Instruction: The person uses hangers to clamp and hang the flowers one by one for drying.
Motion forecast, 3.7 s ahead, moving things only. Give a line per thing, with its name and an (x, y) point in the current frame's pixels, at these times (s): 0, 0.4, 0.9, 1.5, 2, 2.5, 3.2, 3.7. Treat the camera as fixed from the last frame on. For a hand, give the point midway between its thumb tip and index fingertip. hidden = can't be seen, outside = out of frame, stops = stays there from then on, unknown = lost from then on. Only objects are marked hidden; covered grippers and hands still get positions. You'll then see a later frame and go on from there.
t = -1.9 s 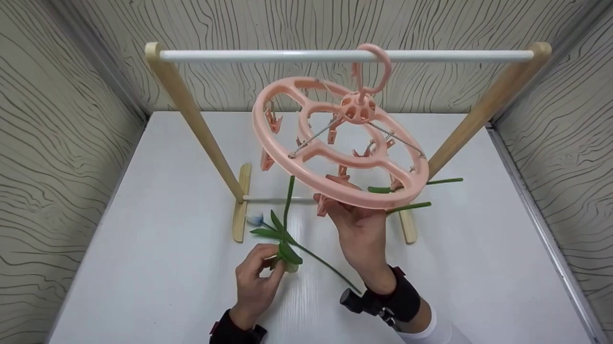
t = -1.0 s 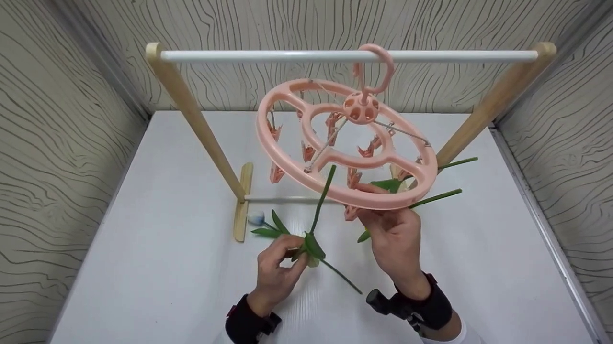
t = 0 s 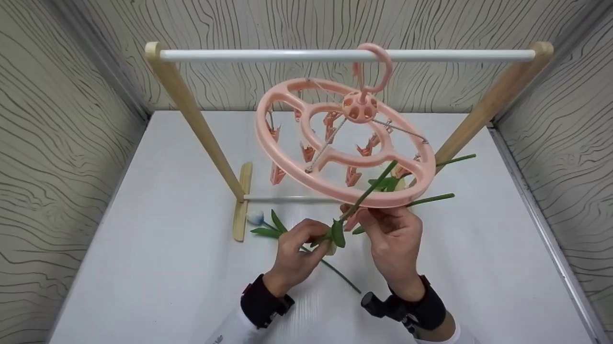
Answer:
cream tulip with green stem: (348, 215) (355, 211) (359, 208) (381, 206) (394, 203) (403, 201) (392, 204) (369, 208)
left hand: (337, 243) (344, 244) (350, 244) (339, 249) (327, 251) (311, 249) (294, 248) (292, 250)
right hand: (366, 210) (368, 210) (373, 212) (391, 210) (405, 203) (414, 200) (410, 203) (408, 204)

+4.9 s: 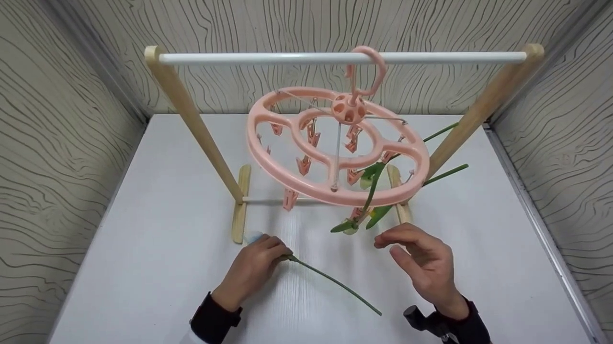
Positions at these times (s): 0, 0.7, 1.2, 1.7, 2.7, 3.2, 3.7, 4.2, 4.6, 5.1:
blue tulip with green stem: (308, 266) (323, 255) (329, 251) (328, 246) (303, 241) (280, 239) (272, 234) (272, 233) (278, 232) (289, 230)
left hand: (297, 265) (314, 268) (325, 271) (325, 269) (307, 265) (287, 260) (280, 256) (279, 255) (285, 254) (297, 250)
right hand: (394, 248) (366, 264) (344, 254) (337, 251) (313, 242) (301, 208) (298, 192) (303, 202) (316, 206) (326, 214)

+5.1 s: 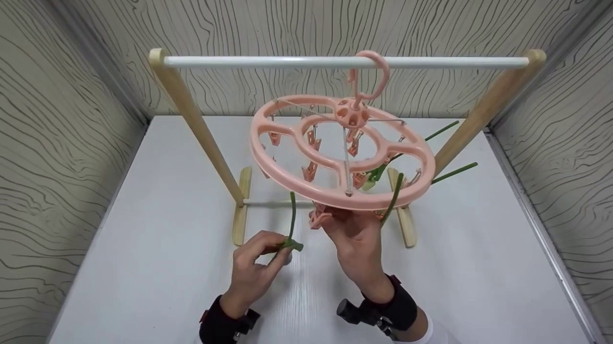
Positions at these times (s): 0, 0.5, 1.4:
blue tulip with green stem: (291, 232) (302, 226) (316, 221)
left hand: (299, 253) (307, 248) (322, 243)

